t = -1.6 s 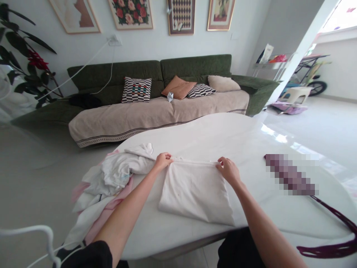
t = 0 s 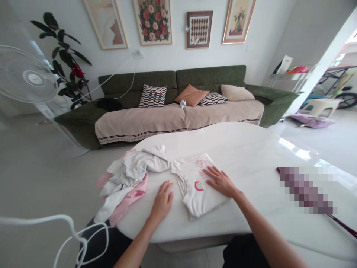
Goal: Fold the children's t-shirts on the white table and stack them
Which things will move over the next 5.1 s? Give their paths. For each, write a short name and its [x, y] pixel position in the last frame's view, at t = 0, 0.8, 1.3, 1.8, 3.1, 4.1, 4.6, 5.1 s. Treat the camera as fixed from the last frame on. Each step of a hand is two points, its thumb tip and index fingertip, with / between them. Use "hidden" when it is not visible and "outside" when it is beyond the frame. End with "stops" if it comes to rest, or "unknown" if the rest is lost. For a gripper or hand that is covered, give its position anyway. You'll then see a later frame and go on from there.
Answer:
white t-shirt with pink print: [201, 183] [209, 194] [225, 167] [245, 151] [246, 155] stops
light grey t-shirt with blue lettering: [141, 162] [141, 162] [141, 162] [141, 162] [162, 158] [181, 224] outside outside
left hand: [171, 194]/[173, 185] [171, 195]/[173, 187] [171, 194]/[173, 186] [171, 195]/[174, 185] [170, 198]/[172, 188] [183, 258]/[181, 267] unknown
right hand: [208, 183]/[205, 171] [205, 196]/[218, 183] [216, 167]/[227, 163] [234, 152]/[244, 151] [177, 159]/[174, 150] outside/[193, 263] unknown

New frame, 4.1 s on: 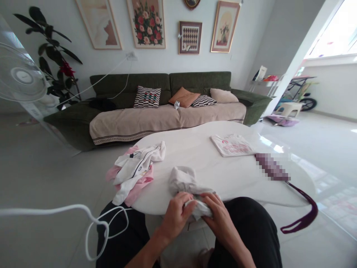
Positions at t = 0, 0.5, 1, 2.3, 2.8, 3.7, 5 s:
light grey t-shirt with blue lettering: [189, 190] [214, 254] [200, 251] [194, 190] [186, 186] [194, 182] [189, 196]
left hand: [194, 202]/[193, 210] [185, 257]/[186, 267] [163, 226]/[162, 231] [177, 172]/[176, 165] [173, 169]/[171, 166] [185, 173]/[180, 164] [165, 159]/[168, 164]

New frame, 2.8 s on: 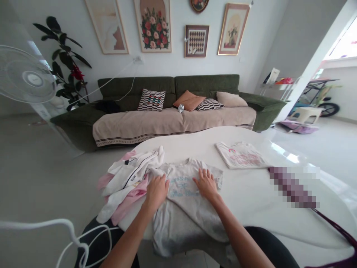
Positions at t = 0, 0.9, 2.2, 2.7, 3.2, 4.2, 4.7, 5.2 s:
light grey t-shirt with blue lettering: [185, 203] [194, 196] outside [195, 159] [193, 192] [194, 187] [195, 186] [195, 184]
left hand: [169, 182]/[167, 178] [183, 187]/[179, 175] [115, 213]/[128, 215] [161, 118]/[160, 113] [161, 215]/[166, 208] unknown
right hand: [194, 178]/[199, 170] [205, 180]/[207, 170] unknown

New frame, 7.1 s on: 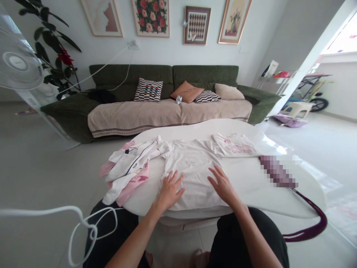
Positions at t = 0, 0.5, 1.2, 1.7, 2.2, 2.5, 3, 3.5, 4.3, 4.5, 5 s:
light grey t-shirt with blue lettering: [194, 173] [195, 177] [199, 176] [202, 177] [202, 176] [200, 176] [198, 177] stops
left hand: [182, 191]/[183, 179] [166, 147]/[166, 144] [164, 144]/[162, 144] [184, 139]/[184, 137] [173, 143]/[172, 143] [175, 143]/[172, 138] [185, 164]/[182, 155] [185, 164]/[182, 154] unknown
right hand: [212, 179]/[210, 172] [164, 202]/[166, 194] [185, 195]/[182, 195] [196, 203]/[192, 199] [175, 210]/[178, 189] [170, 208]/[176, 188] [212, 162]/[209, 162] unknown

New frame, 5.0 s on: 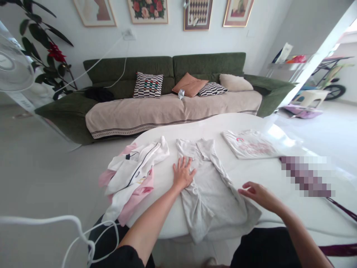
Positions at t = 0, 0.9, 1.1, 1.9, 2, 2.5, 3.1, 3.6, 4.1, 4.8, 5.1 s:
light grey t-shirt with blue lettering: [211, 188] [203, 186] [203, 183] [203, 187] [204, 187] [204, 186] [205, 184] [206, 187] [212, 252] [202, 205] [202, 202]
left hand: [195, 170]/[191, 159] [195, 171]/[191, 159] [197, 169]/[191, 158] [199, 253]/[201, 255] [202, 262]/[203, 264] outside [182, 250]/[205, 230] [200, 243]/[208, 222] outside [186, 176]/[186, 173] [179, 174]/[177, 169]
right hand: [239, 189]/[243, 190] [212, 206]/[219, 187] stops

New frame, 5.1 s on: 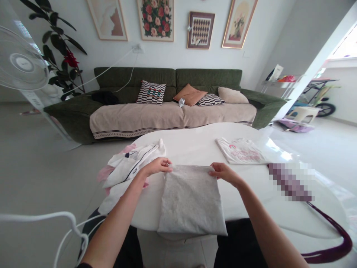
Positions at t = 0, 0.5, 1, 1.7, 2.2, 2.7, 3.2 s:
light grey t-shirt with blue lettering: [192, 198] [191, 202] [197, 175] [194, 183] [194, 182] [194, 186] [199, 191]
left hand: [173, 171]/[172, 167] [173, 171]/[172, 169] [168, 181]/[174, 182] [198, 196]/[195, 191] [206, 184]/[204, 178] [208, 195]/[211, 182] [188, 188]/[186, 180]
right hand: [209, 174]/[209, 174] [212, 174]/[211, 173] [225, 196]/[219, 195] [211, 183]/[209, 174] [181, 223]/[181, 207] [213, 189]/[211, 177] [213, 188]/[216, 175]

